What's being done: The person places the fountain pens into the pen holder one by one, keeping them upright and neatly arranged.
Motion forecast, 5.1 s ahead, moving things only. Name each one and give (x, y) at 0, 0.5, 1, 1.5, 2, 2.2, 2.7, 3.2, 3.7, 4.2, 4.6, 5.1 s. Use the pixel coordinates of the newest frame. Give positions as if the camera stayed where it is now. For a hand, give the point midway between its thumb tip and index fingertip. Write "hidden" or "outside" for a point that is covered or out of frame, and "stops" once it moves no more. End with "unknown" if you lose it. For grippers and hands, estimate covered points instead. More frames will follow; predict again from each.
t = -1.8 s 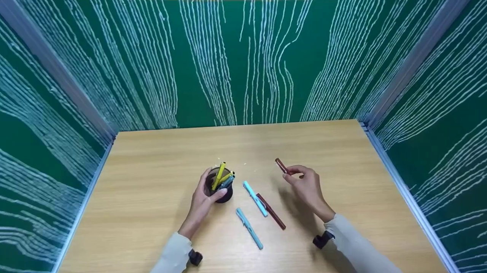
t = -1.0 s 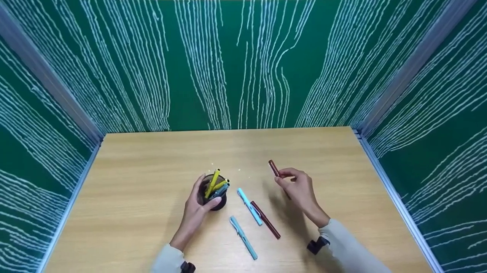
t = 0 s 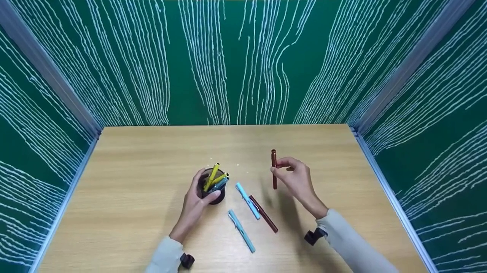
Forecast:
dark red fountain pen: (274, 169) (272, 168) (267, 167) (262, 164) (258, 162) (255, 162) (248, 161) (240, 159) (234, 161) (226, 169) (222, 170) (218, 176)
right hand: (283, 165) (282, 165) (278, 164) (272, 160) (267, 160) (265, 159) (257, 159) (249, 157) (244, 159) (237, 165) (233, 167) (228, 172)

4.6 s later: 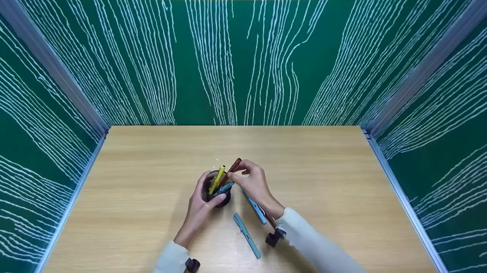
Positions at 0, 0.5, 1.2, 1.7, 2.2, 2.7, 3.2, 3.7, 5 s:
dark red fountain pen: (228, 173) (224, 179) (223, 183) stops
dark red fountain pen: (269, 218) (269, 218) (269, 218) (269, 218) (269, 218) (265, 212) (266, 212) (270, 211) (278, 210)
right hand: (239, 170) (234, 175) (246, 175) (256, 184) (265, 192) (272, 204) (274, 207) (277, 206) (281, 207)

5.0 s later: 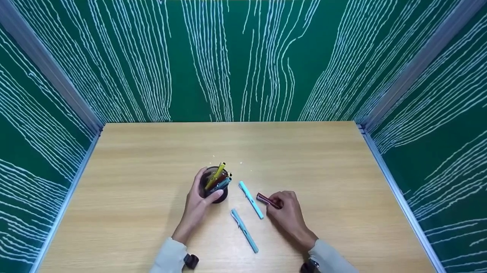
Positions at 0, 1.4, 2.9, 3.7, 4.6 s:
dark red fountain pen: (275, 205) (265, 192) (240, 174) (222, 171) (222, 172)
right hand: (278, 202) (272, 191) (251, 171) (234, 165) (235, 164)

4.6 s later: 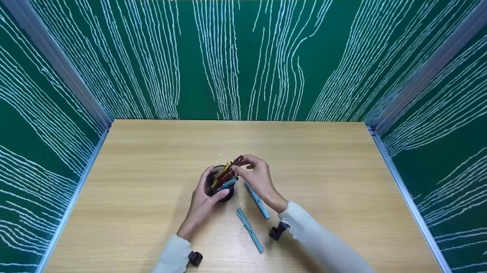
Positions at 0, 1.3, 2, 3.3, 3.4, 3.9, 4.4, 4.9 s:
dark red fountain pen: (229, 171) (218, 171) stops
right hand: (242, 164) (259, 179) (265, 193) (263, 195) (262, 195) (261, 194) (263, 195) (267, 196)

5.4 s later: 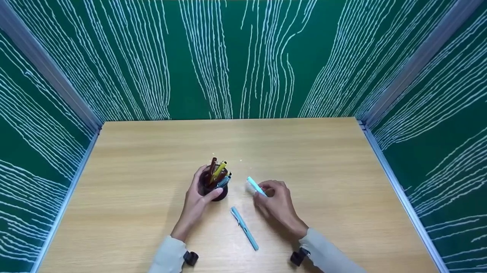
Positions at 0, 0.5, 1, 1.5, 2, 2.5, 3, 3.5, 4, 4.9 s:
light blue fountain pen: (263, 193) (265, 186) (268, 180) (264, 176) (257, 177) (246, 177) (237, 176) (231, 171) (225, 167) (219, 175)
right hand: (266, 189) (270, 183) (273, 173) (272, 170) (266, 172) (255, 173) (246, 172) (240, 166) (235, 162) (232, 168)

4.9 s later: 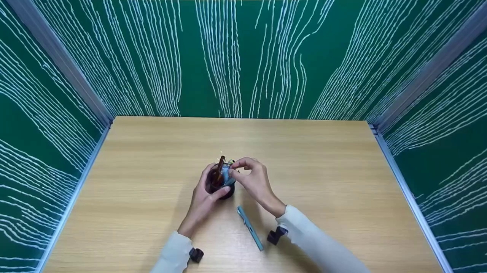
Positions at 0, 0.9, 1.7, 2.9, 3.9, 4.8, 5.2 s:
light blue fountain pen: (227, 174) (217, 181) stops
teal blue fountain pen: (250, 228) (250, 228) (250, 228) (250, 228) (254, 226) (263, 203) (264, 190)
right hand: (240, 167) (249, 173) (255, 188) (252, 220) (254, 219) (264, 199) (267, 186)

